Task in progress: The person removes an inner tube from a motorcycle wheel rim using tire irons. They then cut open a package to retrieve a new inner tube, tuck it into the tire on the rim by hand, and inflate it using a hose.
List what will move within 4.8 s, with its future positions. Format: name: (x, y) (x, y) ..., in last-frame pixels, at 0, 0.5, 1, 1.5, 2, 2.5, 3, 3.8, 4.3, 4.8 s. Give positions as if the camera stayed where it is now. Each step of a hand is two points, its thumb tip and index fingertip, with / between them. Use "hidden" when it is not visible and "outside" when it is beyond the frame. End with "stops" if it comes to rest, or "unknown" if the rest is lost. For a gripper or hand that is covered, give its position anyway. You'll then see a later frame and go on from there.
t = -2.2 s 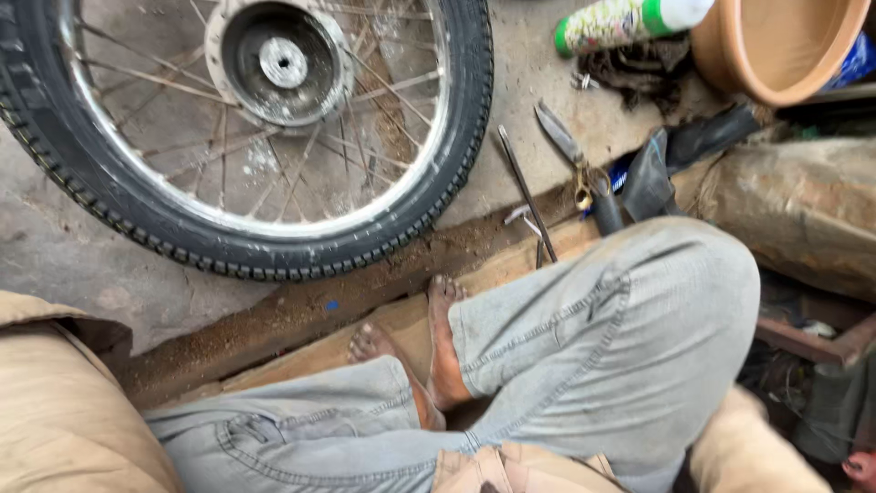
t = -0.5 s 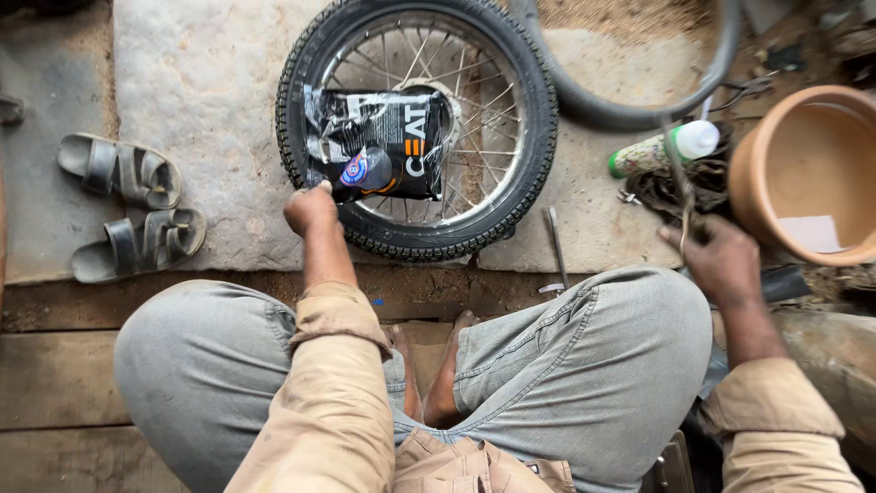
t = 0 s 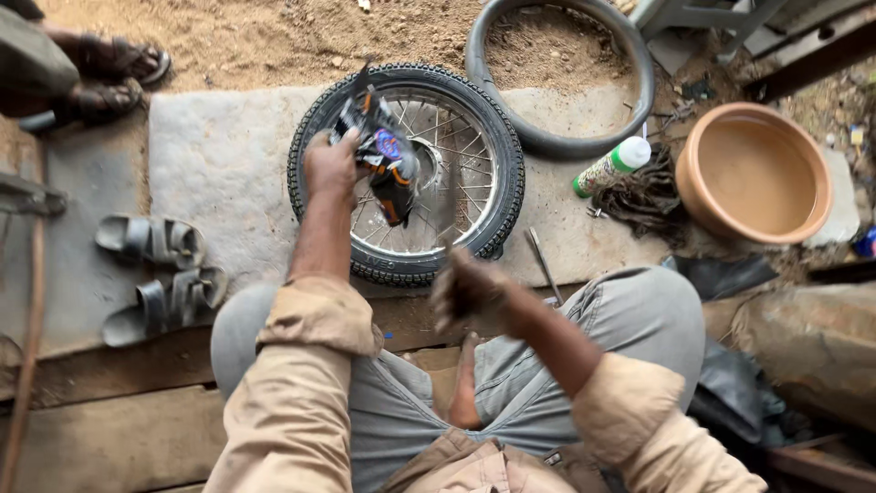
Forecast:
metal scissors with brass handles: (449, 240) (381, 220) (381, 195) (393, 180) (399, 213) (516, 209) (557, 196) (552, 191) stops
black CEAT plastic package: (383, 151) (377, 156) (379, 166) (399, 154) (412, 147) (388, 142) (426, 172) (421, 172) (421, 171) (432, 165)
left hand: (356, 131)/(338, 126) (373, 144)/(368, 138) (359, 150)/(357, 150) (377, 148)/(374, 152) (374, 143)/(375, 146) (371, 138)/(366, 141) (407, 153)/(403, 154) (417, 207)/(384, 184) (401, 200)/(404, 207) (413, 205)/(410, 203)
right hand: (462, 252)/(444, 281) (406, 212)/(381, 266) (394, 200)/(390, 240) (423, 173)/(393, 217) (412, 219)/(398, 256) (503, 204)/(496, 222) (558, 200)/(565, 203) (421, 190)/(430, 169) (426, 172)/(425, 171) (446, 148)/(443, 153)

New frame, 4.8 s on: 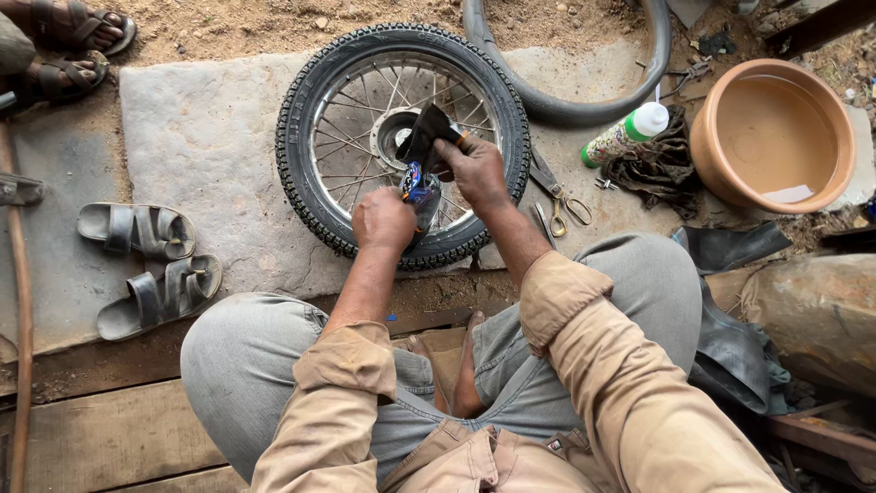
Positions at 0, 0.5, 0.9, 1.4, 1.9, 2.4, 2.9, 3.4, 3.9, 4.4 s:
black CEAT plastic package: (424, 164) (420, 176) (421, 178) (423, 178) (436, 177) (437, 184) (429, 188) (430, 194) (436, 189) (445, 194)
left hand: (406, 207)/(403, 205) (399, 191)/(401, 189) (396, 186)/(403, 194) (405, 175)/(403, 185) (420, 184)/(419, 183) (394, 178)/(398, 190) (409, 169)/(409, 176) (393, 165)/(394, 166) (423, 170)/(422, 178) (415, 167)/(416, 178)
right hand: (439, 145)/(436, 150) (410, 188)/(427, 174) (428, 192)/(433, 176) (431, 186)/(437, 179) (442, 189)/(449, 181) (449, 182)/(457, 188) (437, 179)/(440, 170) (450, 181)/(452, 175) (440, 174)/(447, 180) (446, 168)/(453, 174)

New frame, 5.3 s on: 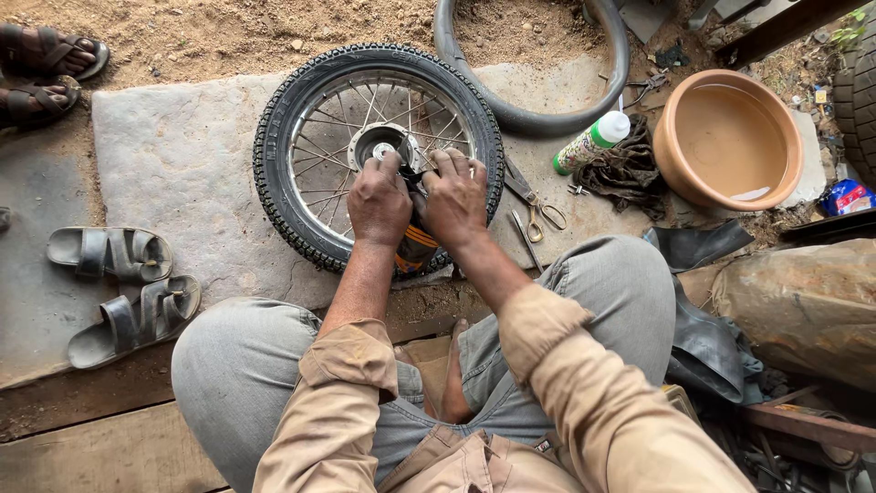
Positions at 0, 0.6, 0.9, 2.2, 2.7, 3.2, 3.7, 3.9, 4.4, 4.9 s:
black CEAT plastic package: (415, 212) (413, 203) (408, 199) (419, 204) (411, 211) (405, 232) (427, 218) (422, 206) (446, 206) (448, 217)
left hand: (391, 170)/(394, 167) (392, 169)/(393, 170) (371, 160)/(372, 165) (383, 166)/(385, 167) (390, 170)/(392, 172) (456, 214)/(457, 212) (378, 185)/(354, 206) (366, 176)/(379, 193) (385, 174)/(394, 182) (387, 170)/(388, 168)
right hand: (414, 192)/(427, 185) (422, 179)/(424, 178) (422, 182)/(425, 183) (445, 170)/(449, 173) (424, 205)/(424, 205) (425, 218)/(432, 223) (420, 224)/(422, 225) (424, 209)/(424, 209) (434, 204)/(433, 196) (444, 211)/(442, 197)

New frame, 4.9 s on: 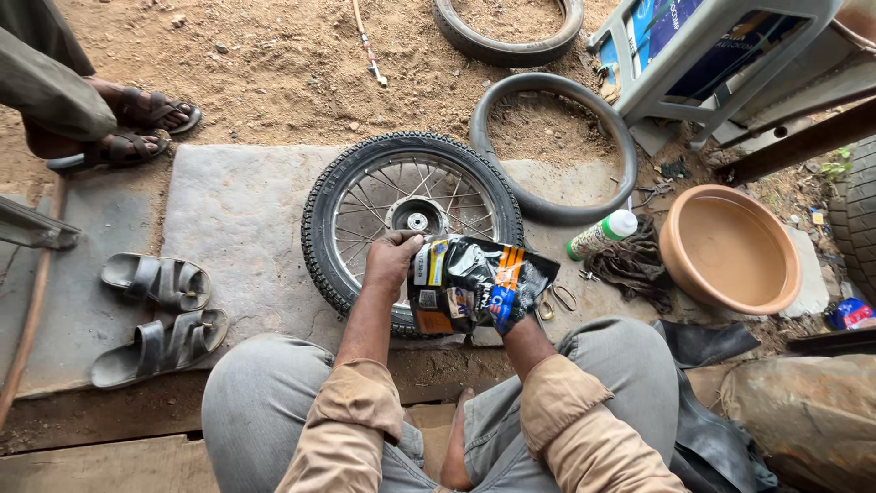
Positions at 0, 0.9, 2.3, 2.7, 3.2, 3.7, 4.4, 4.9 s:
black CEAT plastic package: (472, 283) (446, 240) (474, 218) (583, 193) (711, 441) stops
flat black inner tube with blue stripe: hidden hidden (588, 212) (715, 252) (534, 201) (454, 213) (403, 209) (470, 242)
left hand: (421, 236)/(422, 234) (376, 220)/(376, 221) (423, 224)/(417, 231) (550, 218)/(542, 210) (425, 203)/(437, 223) (411, 226)/(404, 195) (341, 185)/(383, 183) (385, 209)/(387, 210)
right hand: (466, 278)/(465, 265) (489, 250)/(486, 216) (636, 191)/(629, 162) (875, 251)/(835, 198) (588, 165)/(593, 155) (511, 190)/(509, 180) (444, 228)/(447, 205) (495, 94)/(492, 64)

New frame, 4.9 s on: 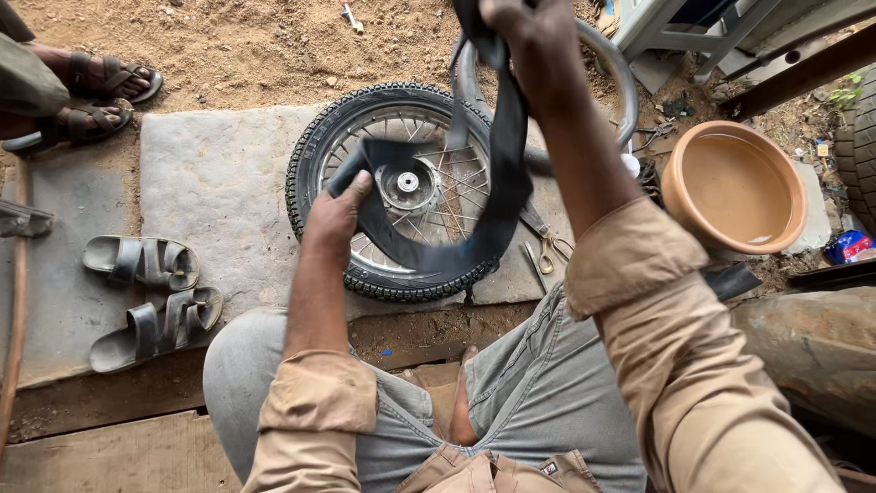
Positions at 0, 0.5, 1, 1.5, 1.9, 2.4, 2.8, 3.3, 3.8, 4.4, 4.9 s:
flat black inner tube with blue stripe: (458, 205) (392, 188) (390, 193) (389, 197) stops
left hand: (368, 173)/(371, 175) (373, 183)/(379, 184) (374, 180)/(397, 176) (383, 179)/(398, 210) (384, 183)/(393, 220) (381, 186)/(397, 216) (378, 186)/(394, 218) (383, 187)/(393, 217) (383, 187)/(394, 210) (384, 186)/(395, 211) (383, 189)/(400, 221)
right hand: (479, 39)/(474, 3) (384, 231)/(368, 211) (406, 190)/(410, 210) (412, 205)/(409, 207) (408, 205)/(407, 212) (411, 211)/(410, 214) (419, 204)/(420, 206) (408, 214)/(402, 213) (424, 215)/(401, 201) stops

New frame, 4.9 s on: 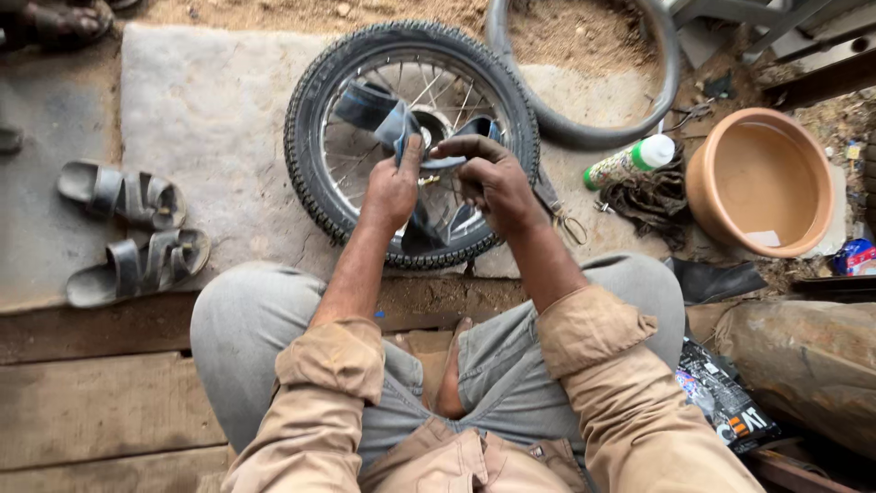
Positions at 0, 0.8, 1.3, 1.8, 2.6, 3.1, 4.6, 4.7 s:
right hand: (460, 181)/(440, 164) (453, 179)/(435, 161) (458, 175)/(440, 162) (452, 172)/(437, 164) (442, 179)/(436, 170) (443, 175)/(433, 172) (443, 171)/(437, 172) (444, 178)/(439, 170)

